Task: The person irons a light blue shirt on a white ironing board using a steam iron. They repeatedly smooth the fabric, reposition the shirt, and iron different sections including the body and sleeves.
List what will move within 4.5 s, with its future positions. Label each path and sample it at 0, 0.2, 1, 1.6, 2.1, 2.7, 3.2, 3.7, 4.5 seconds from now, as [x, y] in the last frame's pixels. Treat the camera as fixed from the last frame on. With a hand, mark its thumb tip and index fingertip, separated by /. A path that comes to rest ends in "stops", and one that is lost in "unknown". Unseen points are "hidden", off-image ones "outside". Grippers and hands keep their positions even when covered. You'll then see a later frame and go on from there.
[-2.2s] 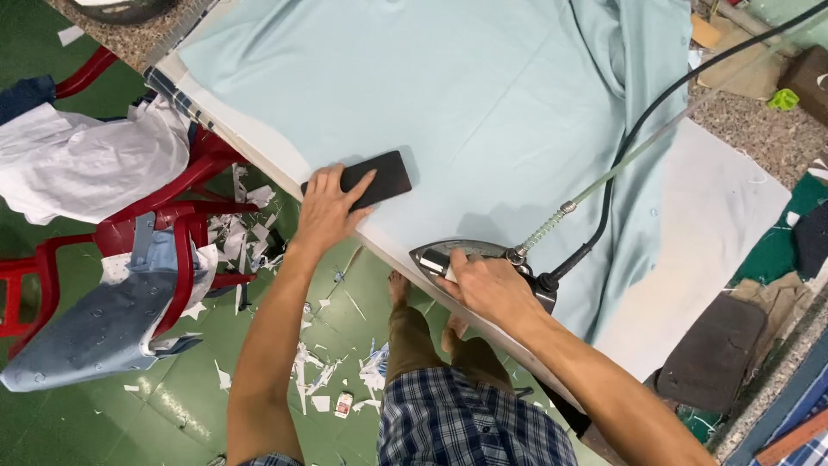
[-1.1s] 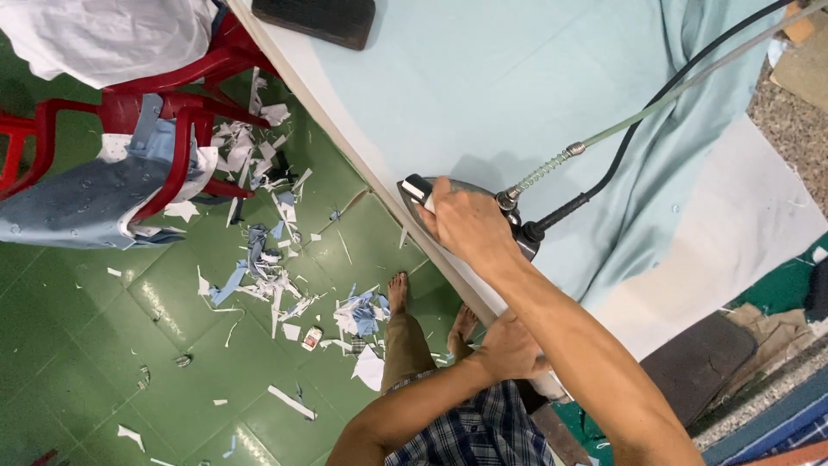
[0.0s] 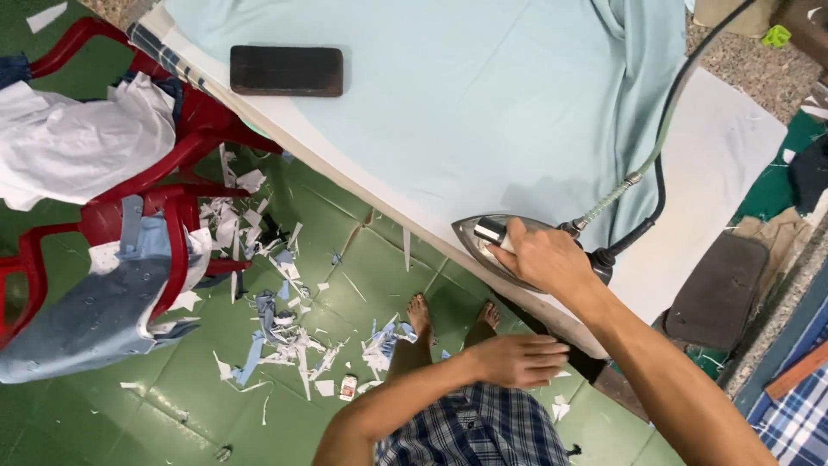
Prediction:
steam iron: [530, 256] [531, 251] [382, 137] [474, 209] [571, 159] [305, 89] [258, 57] [306, 92] [254, 53]
dark rectangular pressing block: [286, 71] [286, 71] [272, 37] [363, 131] [484, 226] [420, 202] stops
left hand: [553, 383]/[562, 370] [429, 242]/[431, 227] [291, 63]/[277, 14] [362, 162]/[387, 131] [472, 257]/[497, 231] [210, 63]/[205, 32] [187, 58]/[199, 38] [189, 56]/[198, 37] [169, 64]/[163, 40]
right hand: [491, 249]/[523, 240] [496, 251]/[519, 239] [340, 141]/[365, 132] [437, 226]/[458, 214] [560, 147]/[590, 116] [275, 93]/[299, 74] [219, 54]/[247, 43] [269, 89]/[304, 87] [213, 50]/[249, 40]

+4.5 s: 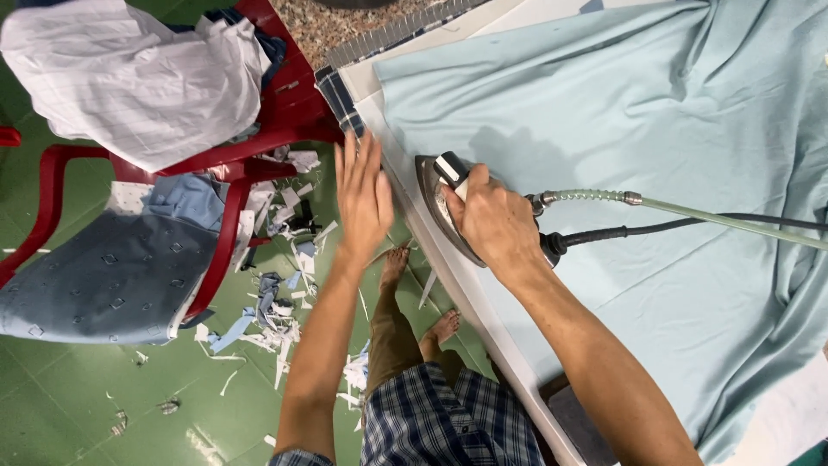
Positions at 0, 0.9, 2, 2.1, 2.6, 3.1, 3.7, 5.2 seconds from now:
steam iron: [481, 214] [486, 220] [608, 387] [591, 341] [604, 171] [713, 314] [757, 385] [706, 430]
dark rectangular pressing block: [573, 421] [455, 342] [484, 196] [463, 194] [495, 189] [650, 199] [703, 194] [703, 194]
left hand: [381, 176]/[382, 141] [439, 369]/[451, 330] [482, 229]/[513, 195] [459, 219]/[485, 182] [492, 216]/[517, 193] [646, 226]/[684, 210] [660, 298]/[687, 268] [635, 230]/[664, 186]
right hand: [441, 192]/[478, 190] [446, 201]/[477, 195] [568, 382]/[593, 367] [549, 338]/[574, 324] [580, 131]/[602, 147] [729, 277]/[726, 301] [756, 351]/[764, 369] [719, 398]/[714, 417]

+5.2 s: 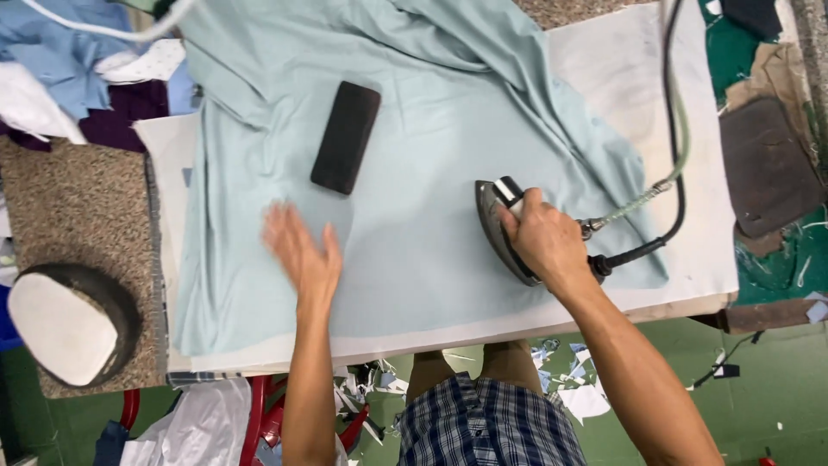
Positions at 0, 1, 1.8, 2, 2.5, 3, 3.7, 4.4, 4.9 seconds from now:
steam iron: [530, 233] [410, 315] [612, 383] [710, 400] [629, 296] [571, 306] [584, 312] [604, 336] [726, 348]
dark rectangular pressing block: [345, 137] [273, 309] [433, 330] [547, 313] [427, 260] [394, 293] [392, 295] [535, 275] [562, 302]
left hand: [329, 226]/[288, 205] [293, 315]/[275, 298] [450, 356]/[456, 332] [547, 341]/[581, 320] [445, 273]/[440, 249] [414, 303]/[398, 280] [414, 301]/[394, 282] [543, 297]/[564, 271] [569, 327]/[590, 298]
right hand: [499, 213]/[529, 215] [377, 358]/[385, 331] [568, 385]/[594, 372] [679, 381]/[709, 368] [588, 305]/[605, 291] [533, 331]/[550, 307] [546, 339]/[564, 322] [599, 354]/[599, 360] [721, 361]/[723, 339]

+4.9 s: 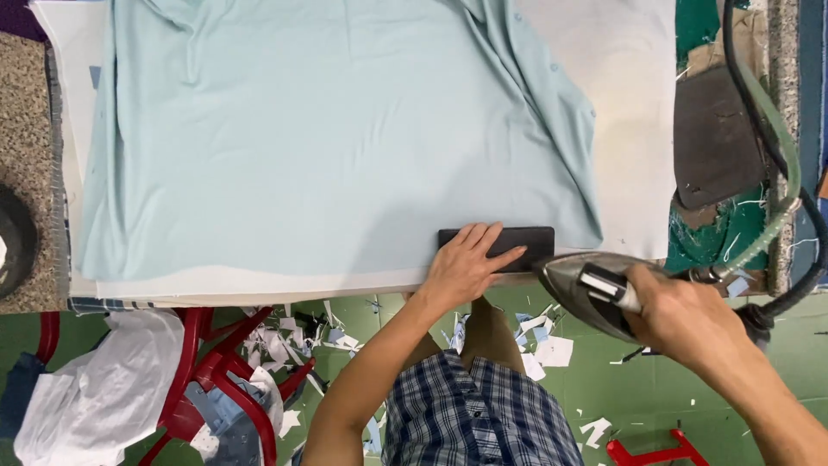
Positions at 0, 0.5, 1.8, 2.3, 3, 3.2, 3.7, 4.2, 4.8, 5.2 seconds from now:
steam iron: [640, 300] [500, 231] [333, 187] [430, 156] [568, 209] [650, 86] [637, 23] stops
dark rectangular pressing block: [497, 250] [293, 260] [225, 167] [240, 90] [411, 211] [421, 194] [404, 134] [317, 217] outside outside
left hand: [501, 275]/[524, 246] [301, 286]/[311, 243] [249, 173]/[224, 146] [265, 99]/[244, 63] [424, 238]/[438, 205] [437, 219]/[448, 184] [430, 155]/[419, 117] [338, 231]/[331, 196] outside [100, 261]/[86, 245]
right hand: [634, 312]/[640, 292] [481, 239]/[480, 237] [266, 195]/[293, 176] [402, 111]/[431, 127] [543, 188]/[579, 193] [654, 14]/[694, 37] [633, 62]/outside [388, 179]/[386, 149] [195, 269]/[184, 250] [336, 269]/[337, 248]

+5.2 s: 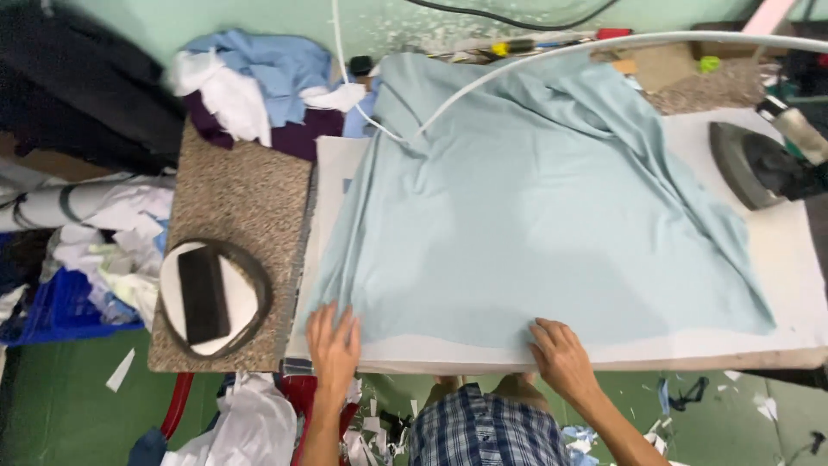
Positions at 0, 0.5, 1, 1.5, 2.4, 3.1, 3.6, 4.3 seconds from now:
light blue shirt: [524, 207] [524, 207] [532, 199] [532, 273] [528, 242] stops
left hand: [357, 321]/[351, 307] [443, 358]/[438, 333] [409, 353]/[396, 344] [406, 454]/[393, 440] [442, 208]/[424, 213] [500, 185]/[487, 165] [521, 289]/[510, 256] [598, 282]/[580, 240]
right hand: [531, 344]/[531, 324] [674, 357]/[679, 338] [712, 346]/[715, 347] [716, 458]/[718, 433] [564, 234]/[558, 219] [589, 176]/[598, 157] [623, 276]/[631, 247] [792, 197]/outside

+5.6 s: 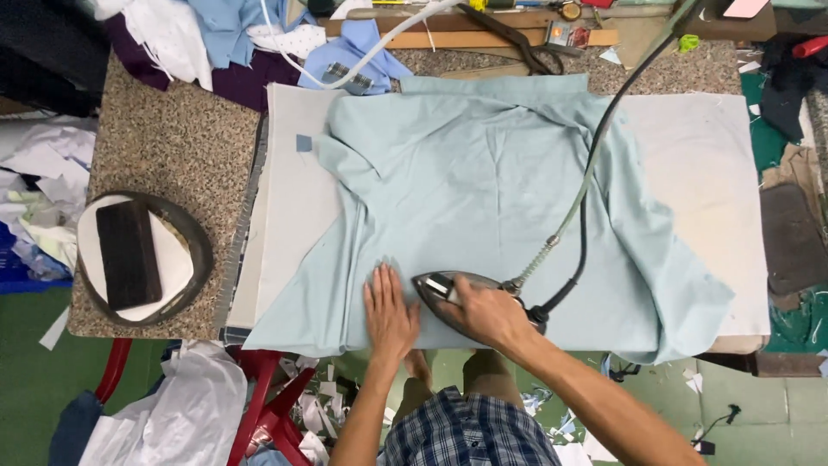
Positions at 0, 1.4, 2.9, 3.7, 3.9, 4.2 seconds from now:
steam iron: [476, 304] [442, 290] [496, 186] [445, 294] [491, 229] [580, 188]
left hand: [421, 303]/[394, 271] [376, 316]/[352, 281] [430, 241]/[409, 211] [369, 287]/[350, 252] [439, 262]/[419, 229] [452, 254]/[432, 223]
right hand: [441, 308]/[456, 290] [403, 285]/[427, 274] [487, 147]/[507, 156] [409, 287]/[429, 284] [467, 202]/[487, 208] [575, 153]/[596, 160]

